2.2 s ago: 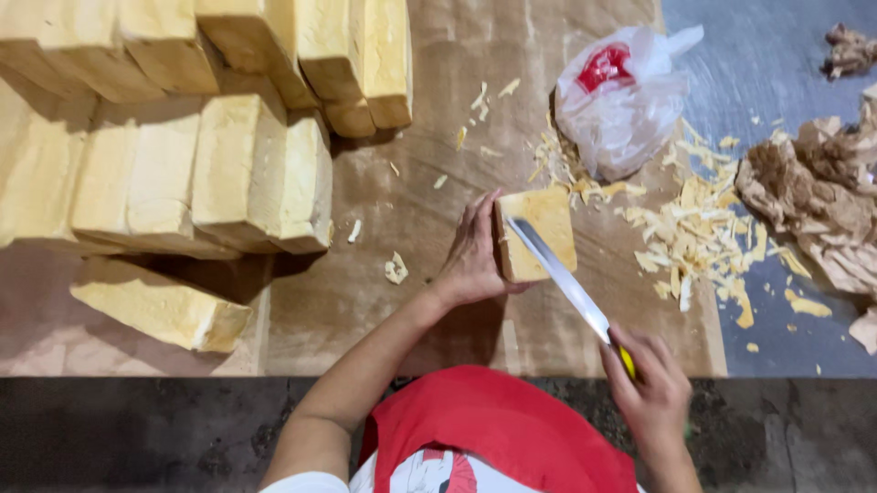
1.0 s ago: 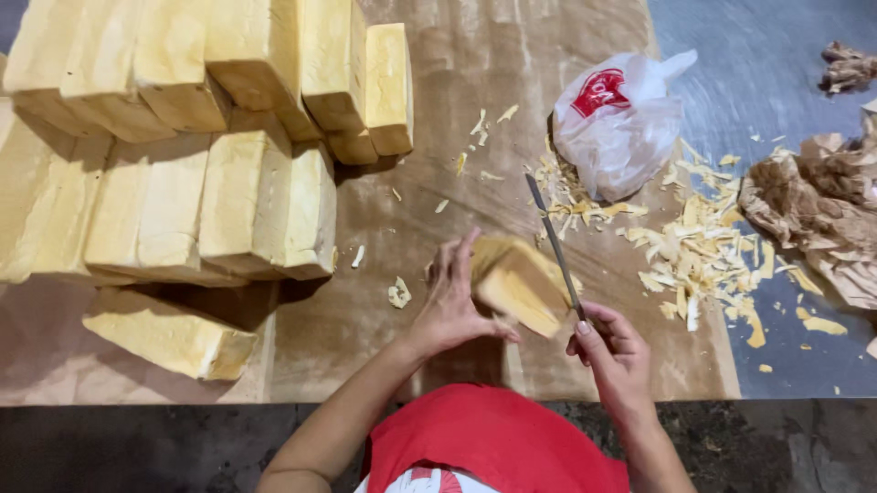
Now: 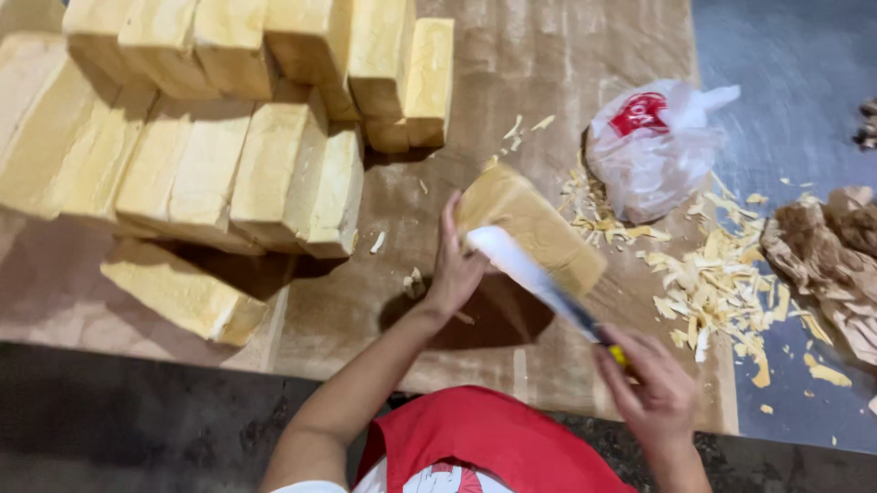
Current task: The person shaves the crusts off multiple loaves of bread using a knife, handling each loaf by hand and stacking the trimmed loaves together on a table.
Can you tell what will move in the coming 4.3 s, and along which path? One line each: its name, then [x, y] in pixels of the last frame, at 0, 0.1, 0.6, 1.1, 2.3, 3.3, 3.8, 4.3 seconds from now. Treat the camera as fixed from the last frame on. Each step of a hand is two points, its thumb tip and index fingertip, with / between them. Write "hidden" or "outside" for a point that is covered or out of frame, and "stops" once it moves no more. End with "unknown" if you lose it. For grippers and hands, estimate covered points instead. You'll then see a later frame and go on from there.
long knife with yellow and green handle: [567, 304] [585, 302] [528, 307] [509, 311] [653, 230] [771, 350] [737, 376] [739, 358]
pale rectangular bread loaf: [530, 230] [537, 251] [518, 241] [518, 241] [551, 262] [582, 278] [593, 272] [590, 269]
left hand: [496, 247]/[460, 200] [488, 289]/[441, 245] [469, 320]/[465, 284] [424, 257]/[426, 248] [486, 289]/[473, 281] [619, 335]/[624, 293] [628, 310]/[628, 291] [615, 308]/[638, 304]
right hand: [596, 347]/[605, 325] [604, 348]/[613, 327] [548, 326]/[545, 311] [532, 335]/[531, 321] [627, 266]/[622, 259] [775, 394]/[789, 381] [759, 401]/[771, 383] [771, 375]/[772, 357]

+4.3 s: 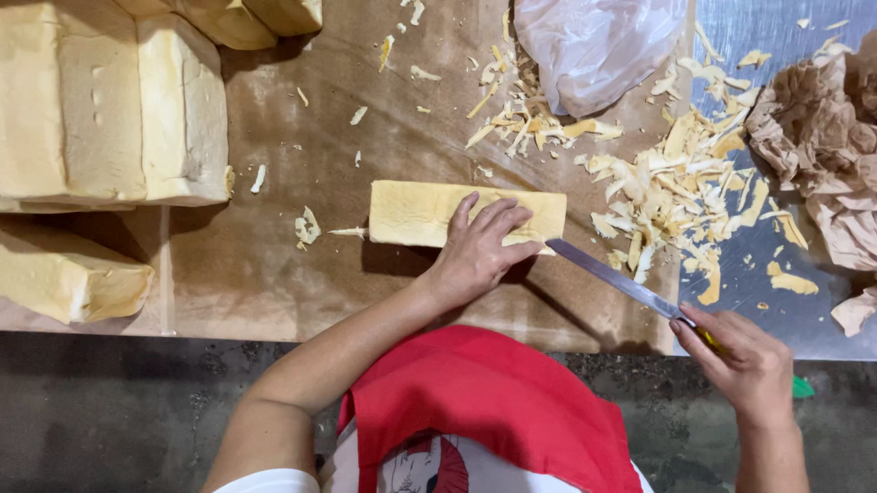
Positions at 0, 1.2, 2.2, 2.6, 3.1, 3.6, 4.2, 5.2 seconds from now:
long knife with yellow and green handle: [651, 300] [662, 304] [680, 248] [629, 245] [667, 329] [680, 290] [653, 256] [499, 182]
pale rectangular bread loaf: [467, 216] [471, 216] [476, 219] [488, 263] [488, 294] [512, 284] [535, 273] outside
left hand: [512, 252]/[537, 246] [546, 243]/[542, 235] [485, 256]/[471, 253] [391, 296]/[388, 244] [420, 294]/[431, 273] [423, 310]/[406, 250] [466, 301]/[462, 221] outside
right hand: [681, 319]/[686, 299] [697, 333]/[703, 310] [665, 296]/[683, 279] [603, 274]/[592, 262] [646, 371]/[669, 355] [626, 298]/[611, 303] [625, 295]/[618, 292] [481, 216]/[488, 203]

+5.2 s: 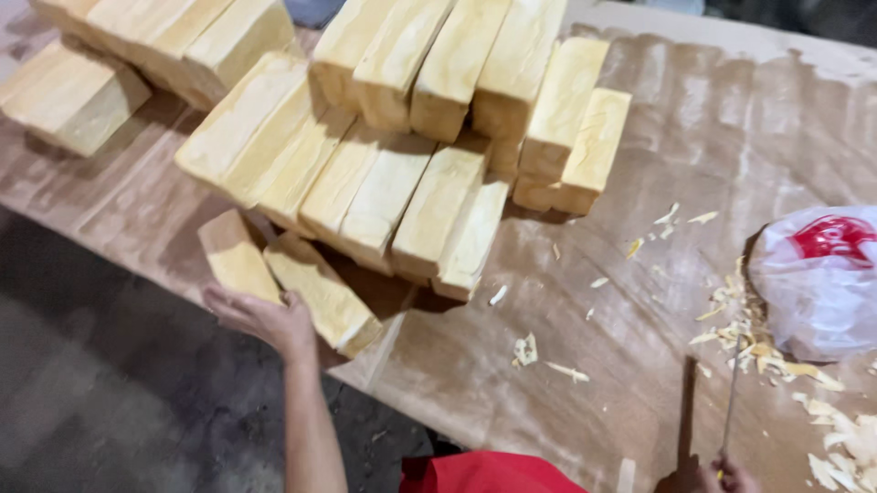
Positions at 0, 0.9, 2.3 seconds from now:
long knife with yellow and green handle: [728, 418] outside outside
pale rectangular bread loaf: [241, 263] [316, 324] [316, 324]
pale rectangular bread loaf: [563, 107] [679, 382] [677, 454]
left hand: [283, 293]/[208, 290] [633, 335]/[618, 312] [627, 409]/[620, 401]
right hand: [703, 442]/[706, 432] outside outside

